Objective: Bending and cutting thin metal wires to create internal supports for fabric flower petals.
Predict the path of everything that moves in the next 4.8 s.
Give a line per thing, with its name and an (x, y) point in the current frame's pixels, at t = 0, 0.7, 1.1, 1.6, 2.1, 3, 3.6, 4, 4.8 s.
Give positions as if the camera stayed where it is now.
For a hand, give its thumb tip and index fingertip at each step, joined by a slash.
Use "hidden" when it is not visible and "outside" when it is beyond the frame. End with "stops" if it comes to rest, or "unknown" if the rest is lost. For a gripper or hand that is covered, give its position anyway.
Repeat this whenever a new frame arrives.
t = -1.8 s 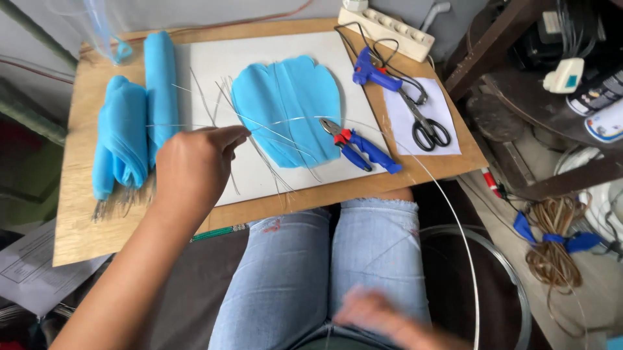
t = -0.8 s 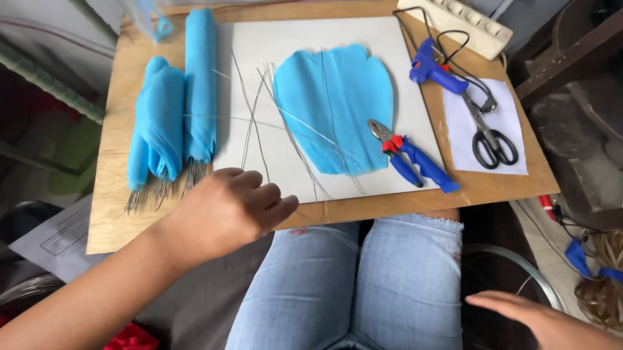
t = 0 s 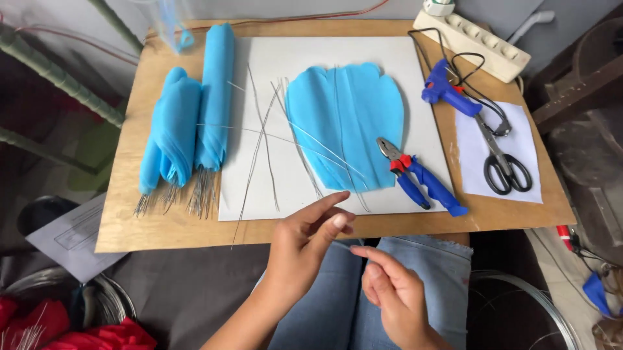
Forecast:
long thin wire strand: (346, 245) (351, 260) (352, 257) (345, 241) (349, 235) (365, 238) (367, 223) (357, 230) (371, 244)
left hand: (344, 220)/(347, 195) (356, 244)/(362, 237) (344, 225)/(349, 224) (337, 203)/(344, 186) (335, 189)/(345, 178) (362, 218)/(364, 209) (362, 210)/(363, 204) (349, 204)/(351, 201) (369, 227)/(363, 215)
right hand: (374, 266)/(356, 246) (359, 286)/(345, 265) (360, 281)/(352, 251) (359, 278)/(353, 251) (364, 272)/(357, 244) (376, 274)/(369, 243) (378, 264)/(376, 237) (376, 271)/(365, 243) (381, 269)/(363, 254)

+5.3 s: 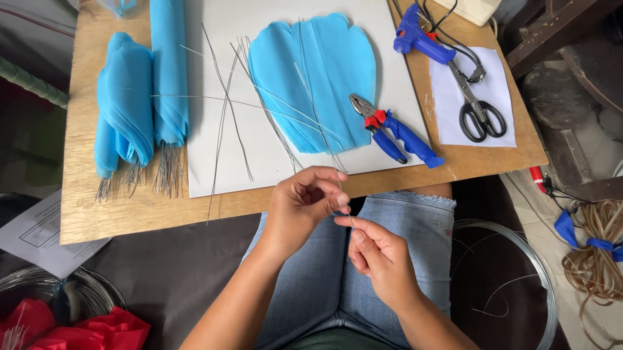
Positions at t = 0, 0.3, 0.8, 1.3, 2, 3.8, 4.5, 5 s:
long thin wire strand: (346, 206) (342, 204) (338, 212) (333, 206) (326, 210) hidden (419, 122) (360, 171)
cut piece of thin wire: (265, 91) (265, 91) (265, 91) (265, 91) (265, 91) (263, 91) (282, 3) (336, 163)
left hand: (347, 197)/(345, 181) (345, 197)/(341, 168) (332, 191)/(330, 160) (317, 177)/(319, 152) (296, 152)/(307, 140) (201, 67)/(206, 59) outside (369, 211)/(363, 209)
right hand: (356, 233)/(338, 218) (354, 234)/(341, 222) (352, 239)/(336, 225) (354, 244)/(338, 229) (358, 270)/(346, 251) unknown

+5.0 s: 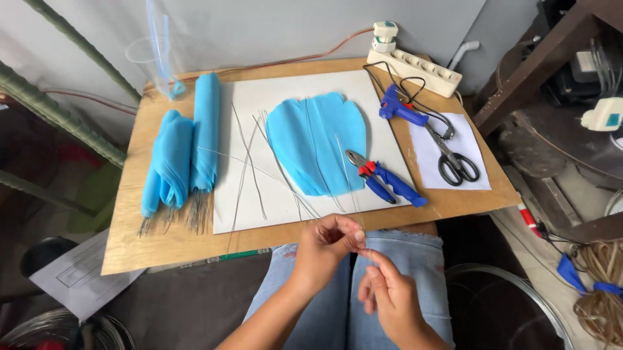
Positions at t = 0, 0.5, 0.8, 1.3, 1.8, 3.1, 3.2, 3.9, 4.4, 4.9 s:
long thin wire strand: (354, 204) (352, 221) (358, 223) (348, 225) (344, 227) (327, 244) (328, 242) stops
cut piece of thin wire: (336, 199) (322, 215) (319, 213) (324, 215) (321, 216) (319, 230) stops
left hand: (361, 232)/(357, 231) (313, 205)/(313, 206) (326, 220)/(327, 220) (334, 230)/(332, 230) (329, 229)/(328, 229) (311, 213)/(309, 209) (313, 214)/(310, 210) (307, 206)/(307, 201) stops
right hand: (372, 268)/(361, 252) (369, 281)/(357, 280) (363, 277)/(352, 266) (356, 272)/(346, 267) (353, 273)/(345, 265) (356, 303)/(345, 283) (357, 302)/(345, 282) (358, 304)/(343, 287) stops

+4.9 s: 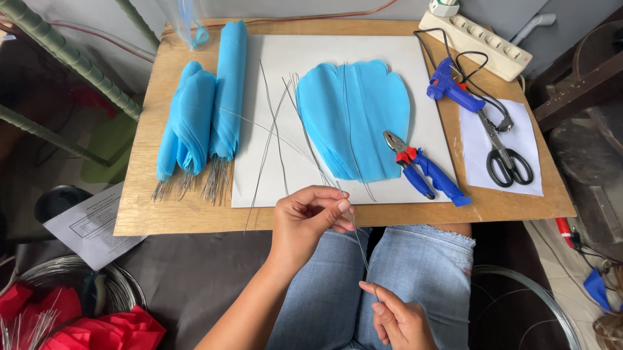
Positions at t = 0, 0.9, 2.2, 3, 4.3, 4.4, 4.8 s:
long thin wire strand: (356, 233) (354, 239) (360, 232) (376, 207) (365, 238) (367, 238) (385, 215)
cut piece of thin wire: (351, 220) (349, 223) (356, 222) (375, 199) (361, 220) (363, 220) (381, 200)
left hand: (346, 205)/(346, 198) (340, 204)/(340, 199) (364, 213)/(359, 209) (367, 230)/(364, 218) (371, 223)/(367, 219) (373, 222)/(369, 218) (389, 268)/(387, 268)
right hand: (378, 304)/(363, 283) (374, 308)/(359, 284) (359, 243)/(363, 235) (372, 213)/(375, 205) (365, 247)/(367, 248) (366, 247)/(367, 246) (380, 230)/(387, 232)

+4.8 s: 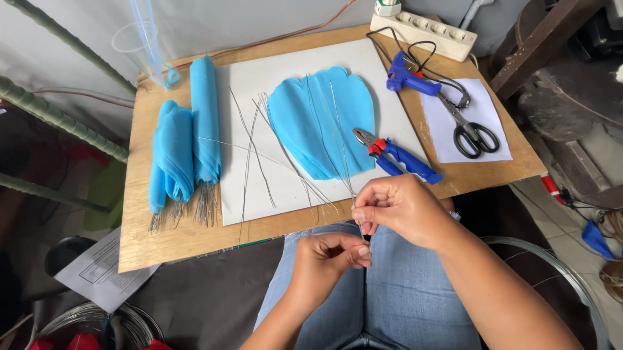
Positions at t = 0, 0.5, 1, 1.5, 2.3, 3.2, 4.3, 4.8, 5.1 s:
blue and red pliers: (391, 156) (391, 156) (391, 156) (391, 156) (391, 156) (391, 156) (387, 261) (407, 271) (416, 277)
long thin wire strand: (354, 202) (350, 202) (340, 220) (354, 217) (314, 214) (357, 243) (355, 223) (351, 230) (353, 235)
cut piece of thin wire: (349, 190) (346, 192) (327, 204) (350, 207) (296, 201) (351, 243) (347, 224) (230, 285) (226, 292)
left hand: (367, 249)/(367, 250) (368, 246)/(363, 247) (345, 226)/(343, 230) (361, 260)/(362, 261) (350, 245)/(344, 246) (354, 253)/(359, 253) (360, 235)/(361, 240) (361, 248)/(360, 254) (362, 250)/(370, 251)
right hand: (351, 216)/(358, 217) (349, 216)/(352, 210) (356, 257)/(361, 261) (359, 242)/(361, 243) (365, 263)/(363, 256) (367, 241)/(369, 240) (398, 267)/(383, 279) (409, 276)/(400, 274) (418, 285)/(408, 263)

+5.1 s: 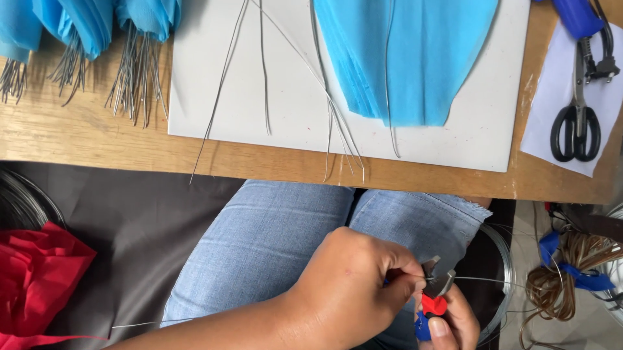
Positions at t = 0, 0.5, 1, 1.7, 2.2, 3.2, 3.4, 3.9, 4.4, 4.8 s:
blue and red pliers: (433, 302) (436, 308) (441, 306) (416, 273) (443, 315) (493, 288) (388, 277) (314, 264) (392, 136) outside
long thin wire strand: (419, 279) (420, 288) (423, 305) (414, 311) outside hidden outside outside stops
cut piece of thin wire: (156, 323) (145, 335) outside (403, 316) outside hidden outside outside stops
left hand: (403, 277)/(420, 292) (409, 298)/(405, 304) (422, 301)/(423, 312) (404, 292)/(408, 301) outside (388, 105)/(418, 120) (399, 2)/(396, 8) (354, 282)/(373, 305) (296, 215)/(302, 224) (233, 250)/(230, 245)
right hand: (438, 320)/(425, 274) (429, 318)/(428, 281) (401, 289)/(391, 280) (387, 264)/(388, 253) (410, 298)/(408, 280) (450, 258)/(442, 269) (353, 257)/(360, 260) (293, 258)/(299, 243) outside (439, 7)/(473, 10)

